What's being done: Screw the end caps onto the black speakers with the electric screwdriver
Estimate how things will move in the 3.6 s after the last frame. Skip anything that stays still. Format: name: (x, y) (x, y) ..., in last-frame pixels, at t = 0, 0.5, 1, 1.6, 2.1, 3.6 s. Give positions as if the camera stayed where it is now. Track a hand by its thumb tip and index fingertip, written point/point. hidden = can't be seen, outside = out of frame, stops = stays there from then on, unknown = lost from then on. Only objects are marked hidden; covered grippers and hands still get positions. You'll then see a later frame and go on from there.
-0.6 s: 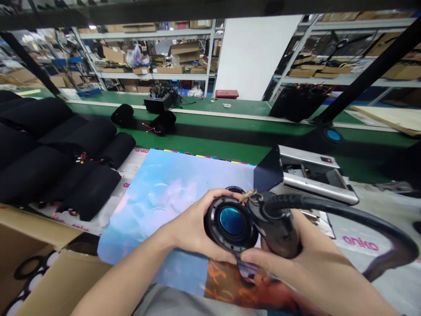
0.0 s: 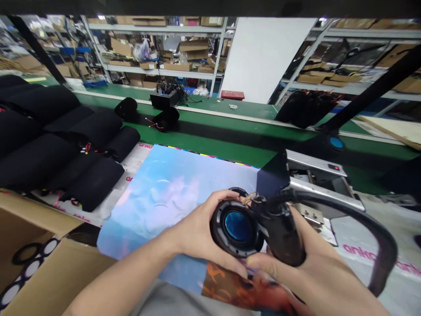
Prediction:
black electric screwdriver: (280, 232) (281, 234) hidden outside hidden outside
black cylindrical speaker: (236, 228) (235, 227) (244, 228) (268, 239) (263, 238) (265, 237)
black ring end cap: (236, 228) (234, 226) (244, 227) (268, 238) (263, 237) (265, 236)
left hand: (246, 293)/(240, 196) (259, 286)/(239, 199) (259, 259)/(250, 202) (294, 284)/(274, 214) (277, 277)/(267, 212) (294, 290)/(264, 210)

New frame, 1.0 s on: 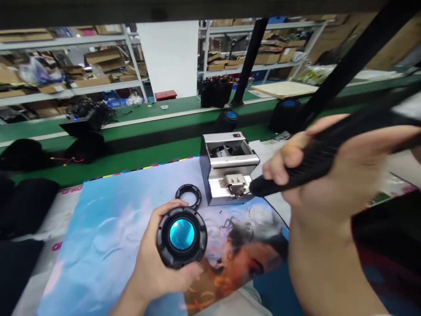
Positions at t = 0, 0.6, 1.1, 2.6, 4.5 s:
black electric screwdriver: (329, 149) (284, 141) hidden (287, 137) hidden
black cylindrical speaker: (182, 237) (202, 237) (200, 238) (202, 239) (199, 242)
black ring end cap: (182, 236) (202, 234) stops
left hand: (202, 258)/(181, 207) (227, 266)/(202, 206) (220, 264)/(200, 205) (225, 274)/(199, 204) (227, 276)/(200, 201)

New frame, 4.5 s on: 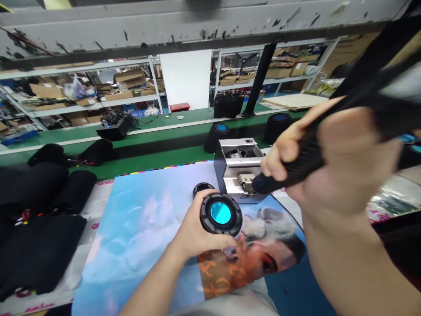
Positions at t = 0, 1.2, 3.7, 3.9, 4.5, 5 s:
black electric screwdriver: (335, 136) (246, 130) hidden hidden hidden (225, 190)
black cylindrical speaker: (220, 216) (226, 220) (149, 153) stops
black cylindrical speaker: (217, 137) (217, 137) (202, 136) (195, 141) (181, 196) (144, 210)
left hand: (243, 246)/(218, 193) (244, 243)/(219, 198) (205, 130)/(200, 127) (200, 136)/(189, 128) (195, 238)/(171, 193) (191, 246)/(170, 197)

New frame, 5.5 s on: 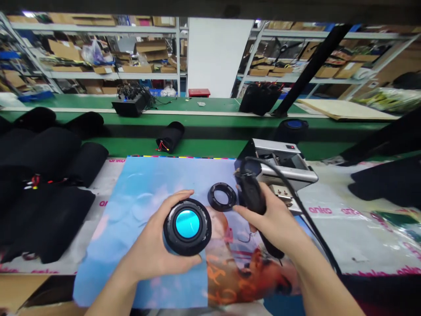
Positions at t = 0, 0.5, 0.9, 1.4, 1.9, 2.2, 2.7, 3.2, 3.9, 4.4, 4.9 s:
black electric screwdriver: (255, 204) (244, 203) (221, 215) (227, 206) (216, 208) (213, 208) (224, 205) outside (405, 159) outside outside
black cylindrical speaker: (187, 227) (189, 227) (190, 223) (190, 222) (189, 222) (190, 222) (188, 224) (192, 224) (242, 224) stops
black ring end cap: (222, 196) (223, 194) (190, 221) (192, 219) (190, 220) (190, 221) (187, 222) (192, 223) (242, 223) stops
left hand: (200, 256)/(190, 194) (203, 262)/(192, 196) (203, 261)/(193, 195) (205, 269)/(186, 196) (204, 271)/(186, 199) (203, 264)/(186, 204) (213, 251)/(184, 190) (207, 238)/(188, 197) (260, 248)/(238, 195) (254, 247)/(237, 195) (255, 251)/(238, 196)
right hand: (234, 202)/(239, 188) (222, 200)/(230, 183) (204, 237)/(197, 201) (203, 237)/(202, 193) (205, 234)/(196, 201) (207, 233)/(192, 202) (204, 227)/(199, 189) unknown

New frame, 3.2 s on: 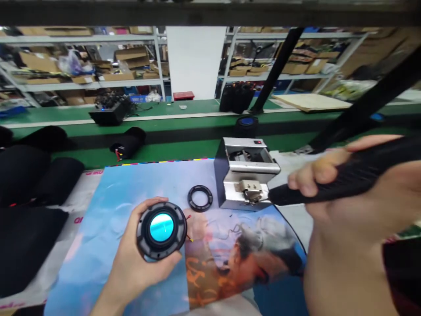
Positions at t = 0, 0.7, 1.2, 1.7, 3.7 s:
black electric screwdriver: (355, 174) (317, 150) (369, 139) (345, 144) hidden
black cylindrical speaker: (162, 231) (210, 225) stops
black ring end cap: (162, 230) (211, 223) stops
left hand: (176, 243)/(159, 204) (226, 246)/(206, 196) (222, 245)/(206, 196) (223, 249)/(206, 197) (231, 254)/(206, 199)

